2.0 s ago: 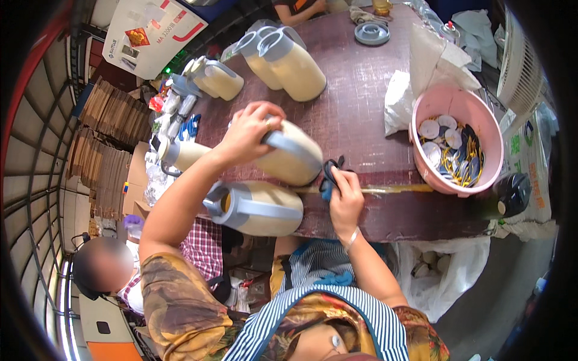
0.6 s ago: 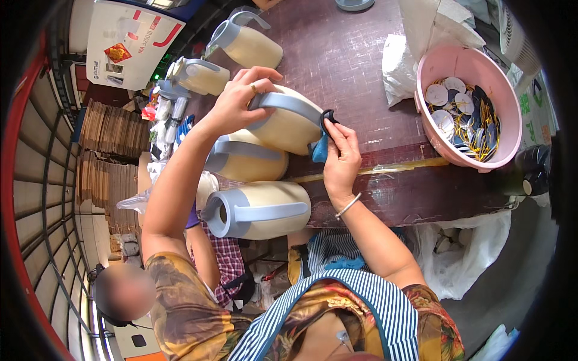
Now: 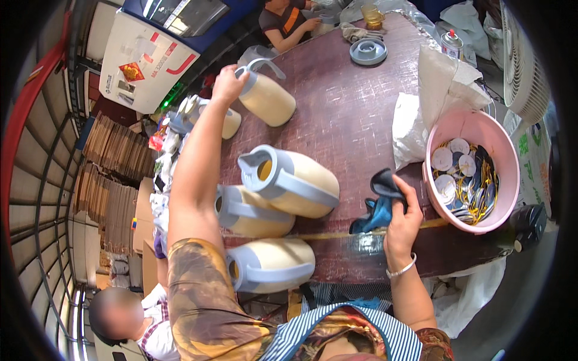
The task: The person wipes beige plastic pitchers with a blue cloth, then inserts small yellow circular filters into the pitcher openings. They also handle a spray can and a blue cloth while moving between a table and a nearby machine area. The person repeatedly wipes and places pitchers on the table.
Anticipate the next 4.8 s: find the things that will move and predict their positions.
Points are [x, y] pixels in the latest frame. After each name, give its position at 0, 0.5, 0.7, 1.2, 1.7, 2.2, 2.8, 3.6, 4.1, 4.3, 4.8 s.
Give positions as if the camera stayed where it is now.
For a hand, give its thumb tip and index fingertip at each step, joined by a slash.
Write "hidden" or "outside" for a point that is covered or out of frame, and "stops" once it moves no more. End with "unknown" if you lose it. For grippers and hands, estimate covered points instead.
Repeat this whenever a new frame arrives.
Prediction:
beige pitcher with blue-grey handle: [270, 265] [270, 265] [270, 265] [270, 265] [270, 265] [270, 265] [270, 265] [261, 265] [306, 264] [302, 257] [293, 269]
beige pitcher with blue-grey handle: [266, 97] [302, 120] [312, 136] [320, 136] [306, 135] stops
blue and dark grey cloth: [379, 204] [371, 205] [369, 201] [355, 167] [390, 176] [396, 201] [407, 215] [396, 190] [413, 176] stops
round blue tag with yellow string: hidden hidden hidden hidden hidden hidden hidden hidden hidden [475, 145] [341, 337]
left hand: [248, 72]/[235, 66] [266, 118]/[271, 107] [267, 139]/[269, 129] [289, 118]/[283, 116] [242, 144]/[239, 107] [318, 322]/[315, 310] [309, 294]/[314, 286] [311, 283]/[293, 263] [291, 303]/[312, 301] [288, 298]/[306, 290] [337, 336]/[341, 324]
right hand: [393, 199]/[392, 179] [383, 206]/[383, 186] [382, 204]/[388, 182] [352, 165]/[348, 153] [404, 193]/[409, 181] [395, 230]/[392, 224] [414, 225]/[413, 226] [394, 217]/[386, 209] [467, 154]/[465, 150] [468, 124]/[468, 123] [339, 333]/[337, 332]

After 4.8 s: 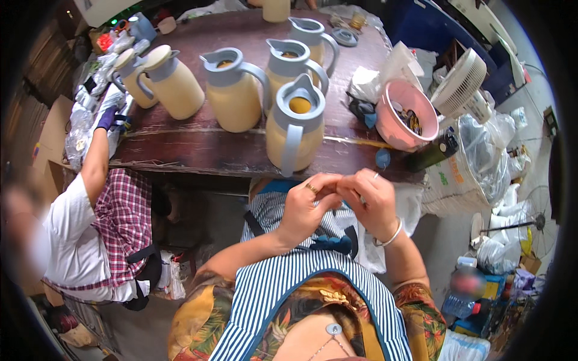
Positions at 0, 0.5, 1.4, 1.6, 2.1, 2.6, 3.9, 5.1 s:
beige pitcher with blue-grey handle: [295, 126] [295, 126] [293, 123] [284, 129] [290, 132] [302, 146] [245, 184] [170, 114]
round blue tag with yellow string: [344, 196] [323, 200] [266, 97] [241, 134] [252, 136] [262, 140] [263, 165] hidden
beige lid with blue-grey lever: hidden hidden hidden hidden hidden [392, 205] [305, 170] [146, 88]
left hand: [339, 196]/[342, 183] [275, 192]/[276, 210] [256, 94]/[273, 86] [229, 144]/[222, 122] [271, 160]/[256, 148] [288, 170]/[265, 160] [284, 200]/[271, 183] [248, 200]/[224, 176]
right hand: [342, 193]/[345, 185] [326, 193]/[325, 193] [272, 127]/[290, 124] [283, 149]/[302, 130] [363, 203]/[362, 204] [390, 219]/[403, 208] [299, 199]/[300, 144] [349, 162]/[350, 154]

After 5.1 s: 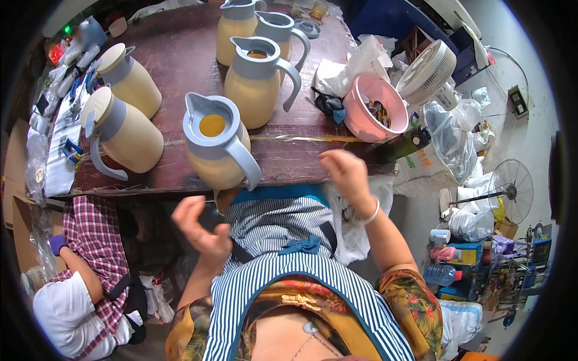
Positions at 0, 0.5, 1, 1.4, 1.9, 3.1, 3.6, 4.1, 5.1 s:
beige pitcher with blue-grey handle: [217, 143] [217, 143] [217, 143] [217, 143] [217, 143] [227, 144] [214, 145] [232, 148] [230, 145]
blue and dark grey cloth: [330, 106] [330, 106] [330, 106] [330, 106] [330, 106] [330, 106] [330, 106] [321, 112] [273, 145]
round blue tag with yellow string: hidden [340, 155] [302, 190] [289, 196] [274, 182] [251, 104] [240, 119] [251, 117] [256, 116]
left hand: [228, 225]/[196, 202] [250, 189]/[236, 169] [281, 207]/[286, 203] [269, 219]/[276, 210] [218, 191]/[217, 189] [228, 120]/[231, 104] [235, 143]/[225, 109] [238, 116]/[225, 97] [228, 115]/[229, 96]
right hand: [322, 163]/[323, 154] [337, 154]/[348, 155] [295, 196]/[315, 191] [282, 201]/[298, 192] [275, 176]/[278, 180] [256, 120]/[251, 112] [322, 131]/[326, 122] [331, 113]/[332, 108] [249, 154]/[248, 137]

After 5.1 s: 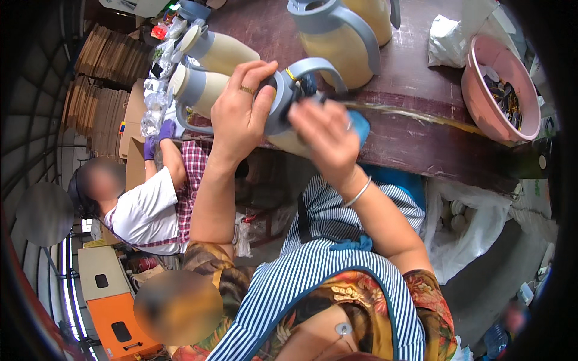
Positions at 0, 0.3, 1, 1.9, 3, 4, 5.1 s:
beige pitcher with blue-grey handle: [291, 113] [290, 117] [293, 108] [300, 113] [307, 114] [316, 104] [317, 145]
blue and dark grey cloth: [339, 117] [333, 119] [341, 110] [331, 102] [439, 58] [449, 76] [449, 76]
round blue tag with yellow string: [307, 84] [303, 79] [307, 45] [314, 68] [297, 87] [288, 134] [280, 116]
beige lid with blue-grey lever: hidden hidden hidden hidden hidden [448, 216] [304, 123]
left hand: [268, 86]/[273, 65] [267, 87]/[276, 69] [257, 70]/[274, 59] [265, 72]/[283, 62] [268, 84]/[283, 66] [258, 144]/[238, 128] [295, 140]/[291, 122]
right hand: [309, 125]/[301, 106] [310, 139]/[297, 120] [319, 121]/[314, 99] [336, 115]/[321, 89] [439, 70]/[442, 70] [445, 221]/[453, 209] [297, 150]/[256, 109]

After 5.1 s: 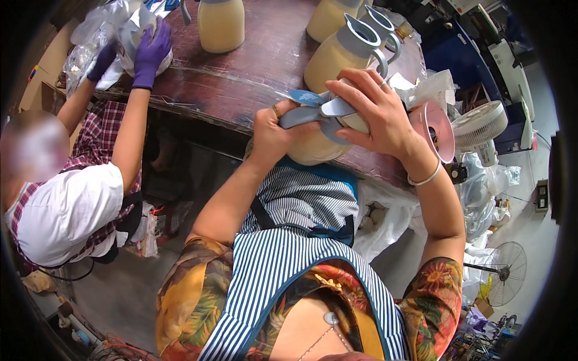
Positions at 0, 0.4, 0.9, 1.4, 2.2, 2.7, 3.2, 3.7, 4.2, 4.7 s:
beige pitcher with blue-grey handle: [323, 134] [334, 162] [314, 182] [305, 109] [230, 54] [226, 41] stops
beige pitcher with blue-grey handle: [339, 59] [339, 59] [339, 59] [339, 59] [339, 59] [339, 59] [339, 59] [339, 59] [339, 59] [340, 100]
round blue tag with yellow string: [304, 97] [350, 117] [333, 111] hidden hidden hidden hidden hidden hidden hidden
round blue tag with yellow string: hidden hidden hidden hidden hidden hidden [428, 149] [339, 150] [362, 99] hidden
beige lid with blue-grey lever: [350, 112] [393, 163] [380, 167] [352, 64] [209, 18] outside stops
left hand: [317, 123]/[312, 107] [347, 151]/[345, 120] [329, 138]/[327, 128] [354, 116]/[338, 103] [204, 40]/[187, 43] [332, 118]/[326, 101] [368, 177]/[361, 144] [289, 147]/[291, 153] [370, 104]/[374, 86] [344, 101]/[338, 84]
right hand: [337, 130]/[331, 83] [379, 184]/[369, 142] [377, 235]/[352, 193] [343, 47]/[332, 43] [363, 134]/[372, 117] [431, 133]/[428, 132] [424, 160]/[431, 156] [338, 159]/[341, 151] [363, 101]/[370, 91] [352, 86]/[370, 80]

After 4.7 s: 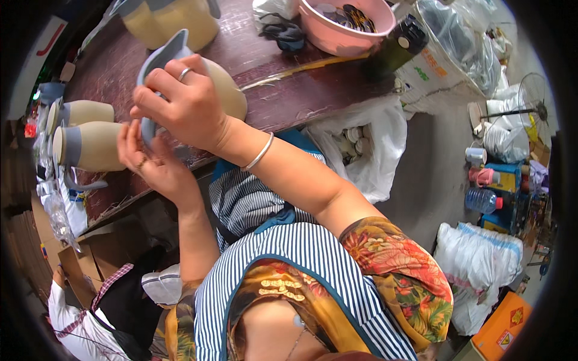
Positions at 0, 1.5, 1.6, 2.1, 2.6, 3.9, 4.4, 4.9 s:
beige pitcher with blue-grey handle: [201, 88] [192, 168] [186, 188] [169, 194] [168, 202] [99, 148] stops
beige pitcher with blue-grey handle: [188, 20] [188, 20] [188, 20] [188, 20] [188, 20] [192, 104] [199, 97] [189, 103]
beige lid with blue-grey lever: hidden [205, 163] [199, 182] [178, 196] [185, 189] [63, 147] stops
left hand: [151, 133]/[139, 123] [210, 199]/[180, 191] [201, 207]/[174, 195] [185, 203]/[166, 185] [167, 205]/[150, 178] [186, 162]/[181, 144] [121, 177]/[174, 130] [143, 172]/[190, 122]
right hand: [141, 116]/[137, 99] [217, 196]/[211, 94] [243, 240]/[169, 175] [255, 206]/[195, 219] [254, 227]/[188, 225] [327, 138]/[326, 139] [329, 7]/[329, 2] [330, 5]/[333, 1]

